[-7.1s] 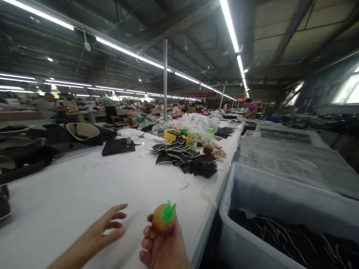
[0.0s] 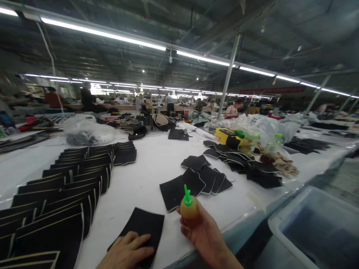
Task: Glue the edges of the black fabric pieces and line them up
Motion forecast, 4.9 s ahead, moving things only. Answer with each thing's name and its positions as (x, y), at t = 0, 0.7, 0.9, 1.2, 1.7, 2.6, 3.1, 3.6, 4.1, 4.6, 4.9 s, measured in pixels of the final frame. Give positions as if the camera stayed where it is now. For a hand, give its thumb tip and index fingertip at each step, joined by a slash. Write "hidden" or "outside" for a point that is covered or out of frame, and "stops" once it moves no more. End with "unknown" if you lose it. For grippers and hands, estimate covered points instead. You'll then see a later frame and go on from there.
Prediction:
glue bottle with green nozzle: (190, 210) (193, 202) (191, 204) (191, 209) (189, 208) (196, 200) (197, 205) (198, 204) (190, 205) stops
black fabric piece: (140, 233) (129, 233) (123, 235) (123, 232) (119, 234) (123, 234) stops
left hand: (138, 263)/(154, 250) (139, 233)/(143, 229) (143, 236)/(143, 222) (139, 240)/(143, 226) (143, 236)/(145, 230) unknown
right hand: (198, 202)/(190, 198) (195, 201)/(193, 194) (195, 199)/(191, 194) (192, 206)/(191, 195) (188, 205)/(189, 194) (195, 197)/(195, 193) (197, 201)/(196, 198) (198, 201)/(197, 197) (188, 203)/(190, 197) stops

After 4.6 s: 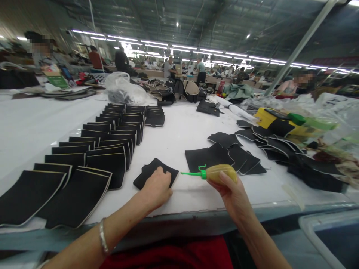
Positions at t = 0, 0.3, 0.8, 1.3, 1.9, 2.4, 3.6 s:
glue bottle with green nozzle: (220, 174) (221, 175) (203, 172) (198, 173) (202, 171) (199, 182) (196, 188)
left hand: (168, 188)/(167, 183) (168, 184)/(168, 181) (167, 175)/(175, 175) (167, 176)/(175, 172) (168, 179)/(174, 171) stops
right hand: (220, 172)/(222, 168) (220, 172)/(223, 165) (196, 177)/(207, 159) (189, 175)/(198, 158) (195, 175)/(203, 160) (192, 184)/(199, 167) (192, 192)/(198, 172)

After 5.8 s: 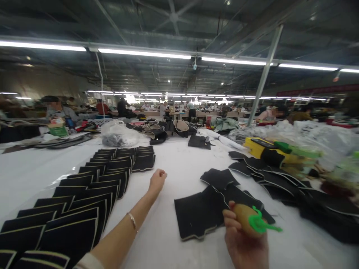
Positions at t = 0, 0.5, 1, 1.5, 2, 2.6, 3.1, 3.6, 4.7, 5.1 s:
glue bottle with green nozzle: (248, 220) (249, 226) (228, 232) (214, 251) (188, 258) (178, 251) (179, 259) (182, 256) outside outside
black fabric piece: (196, 215) (177, 250) (134, 249) (129, 252) (126, 258) (125, 258) stops
right hand: (261, 223)/(234, 204) (262, 226)/(234, 209) (236, 232)/(228, 218) (210, 253)/(217, 225) (178, 268)/(189, 229) (167, 260)/(176, 227) (168, 262)/(178, 230) outside/(180, 235) outside/(175, 252) outside/(179, 241)

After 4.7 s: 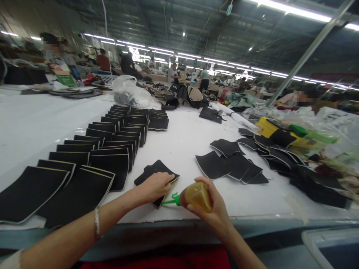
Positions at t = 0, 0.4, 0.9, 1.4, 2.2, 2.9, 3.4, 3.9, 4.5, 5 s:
glue bottle with green nozzle: (196, 197) (198, 191) (204, 183) (202, 187) (262, 175) (270, 179) (277, 182) (292, 194) (315, 211) (265, 192)
black fabric piece: (156, 179) (157, 179) (157, 178) (157, 179) (163, 181) (160, 123) stops
black fabric piece: (211, 164) (211, 164) (211, 164) (211, 164) (211, 164) (211, 164) (211, 164) (208, 167) (185, 181) (177, 178)
left hand: (170, 182)/(174, 185) (171, 182)/(176, 184) (171, 182)/(177, 182) (171, 183)/(178, 182) (159, 163)/(155, 162) (160, 123)/(159, 126) (239, 178)/(240, 180) (204, 180)/(208, 171) (181, 197)/(182, 186) (178, 195)/(179, 188)
right hand: (191, 200)/(198, 179) (193, 193)/(201, 174) (195, 188)/(204, 171) (195, 189)/(204, 172) (270, 177)/(246, 163) unknown

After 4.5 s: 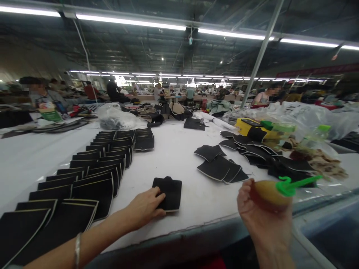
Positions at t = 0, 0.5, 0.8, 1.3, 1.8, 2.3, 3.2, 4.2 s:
glue bottle with green nozzle: (270, 195) (228, 187) (222, 188) (222, 186) (208, 187) (183, 182) (180, 180) (184, 177)
black fabric piece: (167, 194) (160, 192) (160, 192) (159, 191) (154, 189) (148, 191) stops
left hand: (164, 210)/(166, 199) (161, 209)/(163, 202) (161, 209)/(162, 206) (160, 210)/(162, 206) (163, 192)/(168, 190) (158, 190)/(166, 187) (159, 191)/(165, 189) (159, 194)/(164, 187)
right hand: (287, 191)/(253, 179) (231, 183)/(230, 178) (223, 184)/(222, 177) (223, 184)/(221, 177) (201, 189)/(210, 172) (176, 188)/(181, 169) (173, 185)/(178, 169) (177, 183)/(182, 168)

